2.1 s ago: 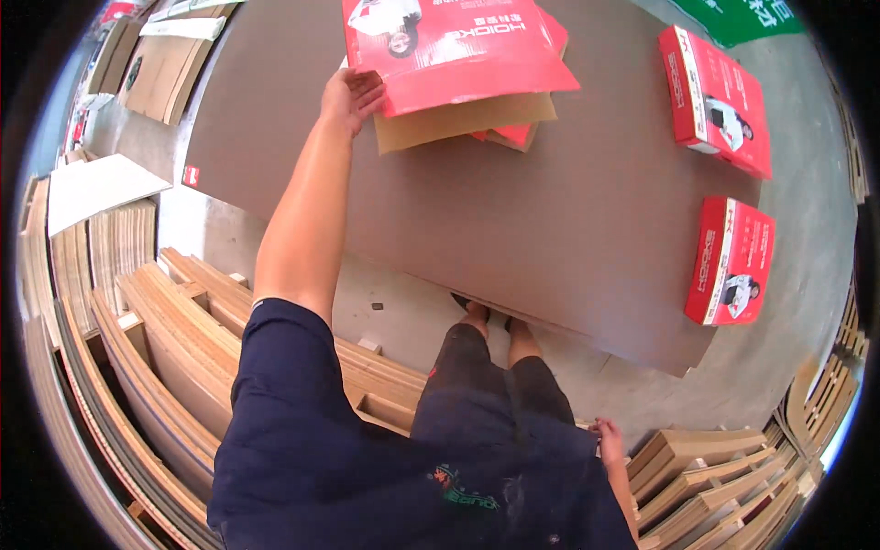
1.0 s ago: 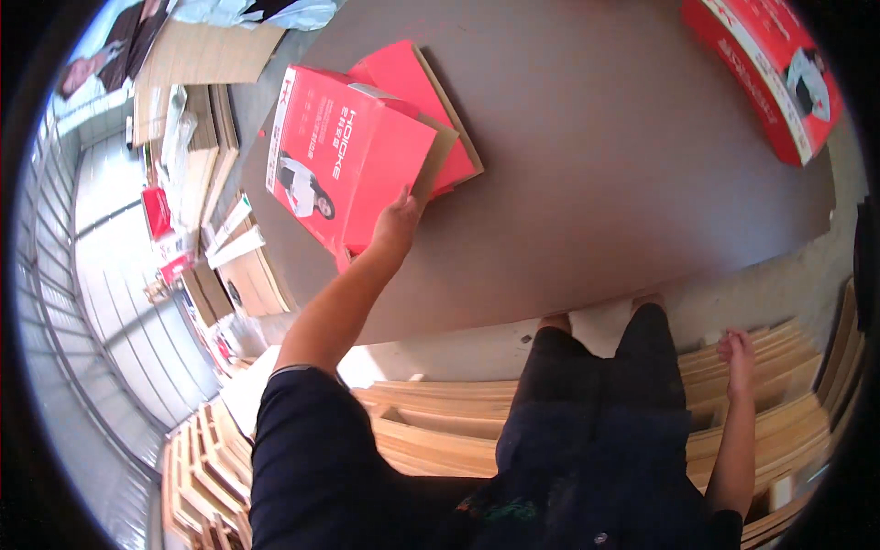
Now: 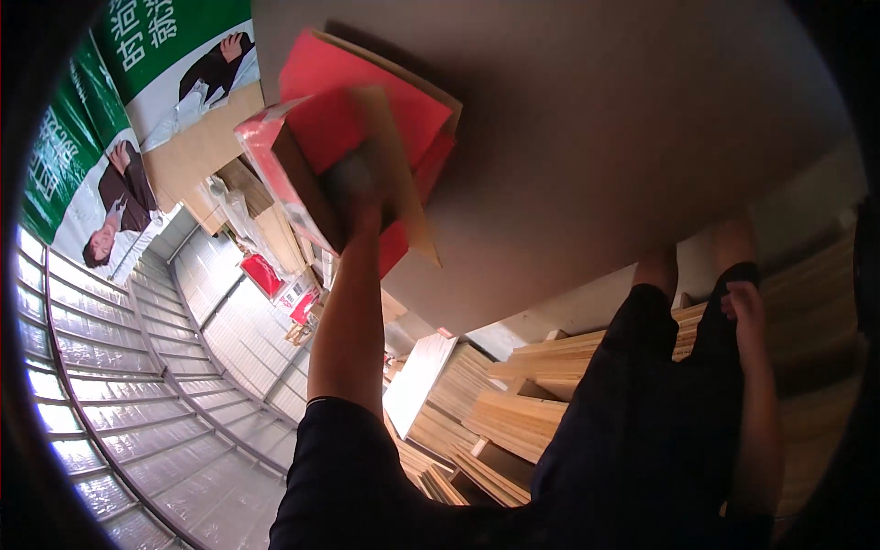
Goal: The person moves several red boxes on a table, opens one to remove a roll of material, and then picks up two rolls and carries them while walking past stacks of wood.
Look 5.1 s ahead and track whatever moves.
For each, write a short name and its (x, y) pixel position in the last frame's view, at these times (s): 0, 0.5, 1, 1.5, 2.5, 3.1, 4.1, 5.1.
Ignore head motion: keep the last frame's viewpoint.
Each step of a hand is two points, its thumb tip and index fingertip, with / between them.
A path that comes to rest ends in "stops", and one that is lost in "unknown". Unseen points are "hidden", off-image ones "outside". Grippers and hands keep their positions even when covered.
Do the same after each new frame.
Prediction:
red cardboard box with torn flap: (330, 172) (328, 179) (321, 179) (313, 190) (304, 208) (309, 183) (313, 180) (323, 212)
stack of beige edge banding rolls: (352, 179) (346, 181) (340, 185) (339, 198) (323, 207) (346, 202) (414, 176) (650, 287)
left hand: (388, 201)/(372, 188) (370, 198)/(336, 193) (363, 206)/(327, 202) (355, 216)/(329, 206) (342, 169)/(347, 165) (301, 176)/(325, 166) (379, 174)/(366, 175) (608, 269)/(670, 257)
right hand: (736, 293)/(729, 292) (739, 304)/(733, 302) (734, 297)/(726, 297) (719, 305)/(717, 298) (690, 294)/(691, 292) (720, 299)/(717, 300) (480, 151)/(478, 154) (669, 399)/(707, 342)

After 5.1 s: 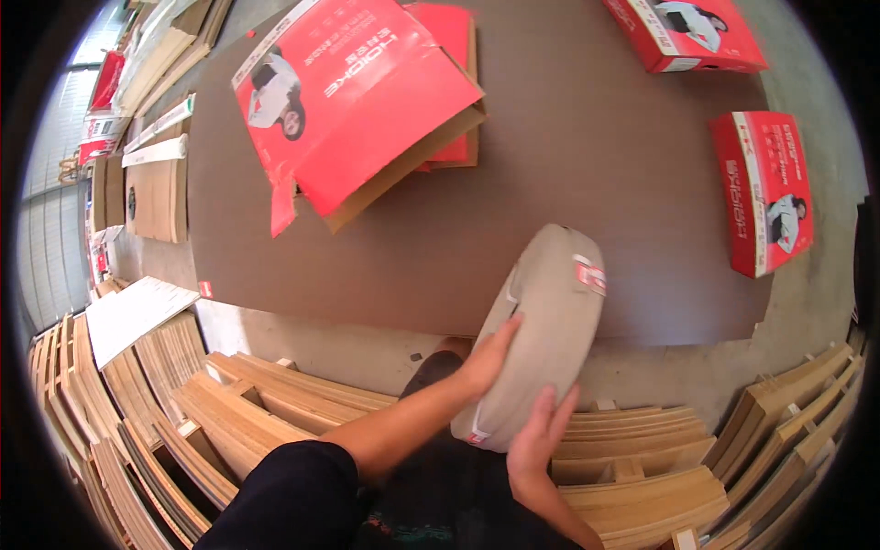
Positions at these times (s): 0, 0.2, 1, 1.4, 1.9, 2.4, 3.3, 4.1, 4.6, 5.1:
red cardboard box with torn flap: (355, 107) (355, 107) (329, 94) (308, 94) (201, 266) (199, 287) (270, 275) stops
stack of beige edge banding rolls: (533, 337) (531, 332) (509, 336) (513, 339) (522, 341) (523, 341) (519, 336) (557, 315) (551, 307) (538, 324)
left hand: (511, 316)/(535, 332) (506, 305)/(538, 317) (341, 191)/(369, 199) (258, 180)/(262, 172) (132, 327)/(135, 311) (161, 324)/(161, 313) (343, 330)/(347, 332) (427, 403)/(435, 401) (410, 387)/(418, 384) (420, 332)/(428, 331)
right hand: (552, 391)/(562, 374) (543, 371)/(561, 351) (511, 374)/(570, 339) (531, 365)/(587, 329) (548, 364)/(602, 333) (561, 357)/(615, 331) (568, 343)/(619, 314) (598, 292)/(631, 253) (571, 272)/(607, 231) (595, 324)/(643, 282)

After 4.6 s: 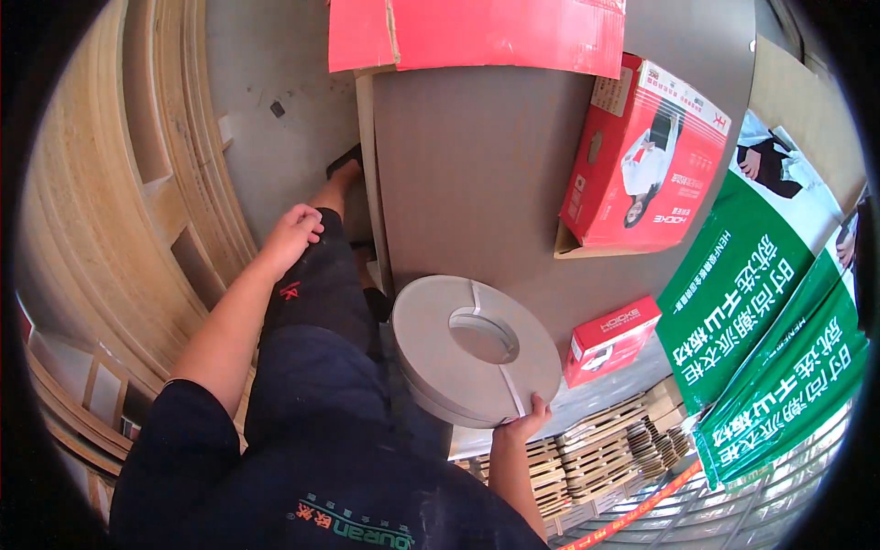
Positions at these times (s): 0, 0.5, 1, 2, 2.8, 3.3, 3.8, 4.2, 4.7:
red cardboard box with open flaps: (643, 158) (643, 158) (637, 169) (644, 124) (651, 124) (648, 135) (648, 138) (644, 135) (640, 137)
stack of beige edge banding rolls: (476, 348) (470, 353) (502, 381) (501, 373) (510, 368) (510, 370) (501, 364) (516, 372) (508, 365)
left hand: (315, 218)/(320, 220) (411, 227)/(408, 228) (526, 245)/(543, 229) (618, 197)/(624, 195) (627, 200)/(627, 195) (624, 210)/(627, 205) (619, 207)/(625, 199) (620, 203)/(630, 192) (599, 206)/(610, 187)
right hand: (536, 396)/(544, 392) (504, 404)/(517, 405) (475, 404)/(499, 411) (489, 415)/(497, 409) (507, 421)/(504, 410) (503, 418)/(495, 416) (497, 417)/(496, 413) (513, 416)/(513, 412) (497, 415)/(501, 410)

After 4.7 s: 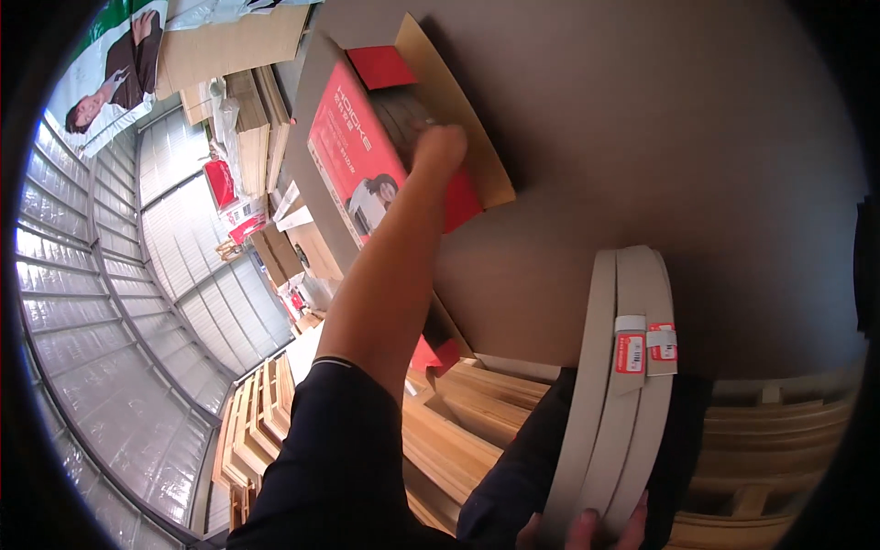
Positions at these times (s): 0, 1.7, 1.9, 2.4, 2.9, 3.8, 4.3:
stack of beige edge banding rolls: (616, 388) (623, 381) (626, 380) (625, 402) (627, 421) (618, 443) (597, 472)
single beige edge banding roll: (396, 121) (386, 120) (395, 125) (397, 124) (400, 114) (411, 95) (342, 514)
left hand: (453, 140)/(436, 139) (433, 139)/(388, 144) (432, 151)/(386, 147) (455, 162)/(437, 149) (464, 168)/(422, 135) (524, 172)/(511, 77) (430, 368)/(430, 314)
right hand: (562, 524)/(592, 513) (551, 528)/(565, 519) (571, 519)/(601, 507) (574, 523)/(608, 511) (567, 526)/(604, 516) (568, 526)/(612, 522) (575, 497)/(626, 486)

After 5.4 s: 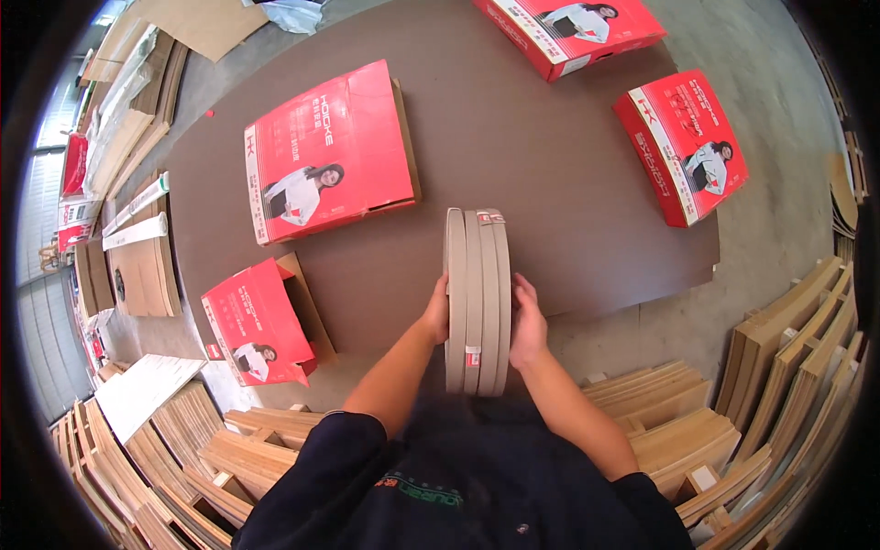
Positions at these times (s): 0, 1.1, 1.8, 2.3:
stack of beige edge banding rolls: (485, 302) (465, 308) (531, 308) (607, 304)
single beige edge banding roll: (455, 302) (436, 307) (398, 301) (405, 301)
left hand: (453, 272)/(483, 280) (438, 285)/(460, 284) (388, 280)/(407, 280) (386, 281)/(402, 281)
right hand: (522, 289)/(511, 276) (487, 297)/(466, 299) (531, 316)/(520, 321) (614, 306)/(598, 313)

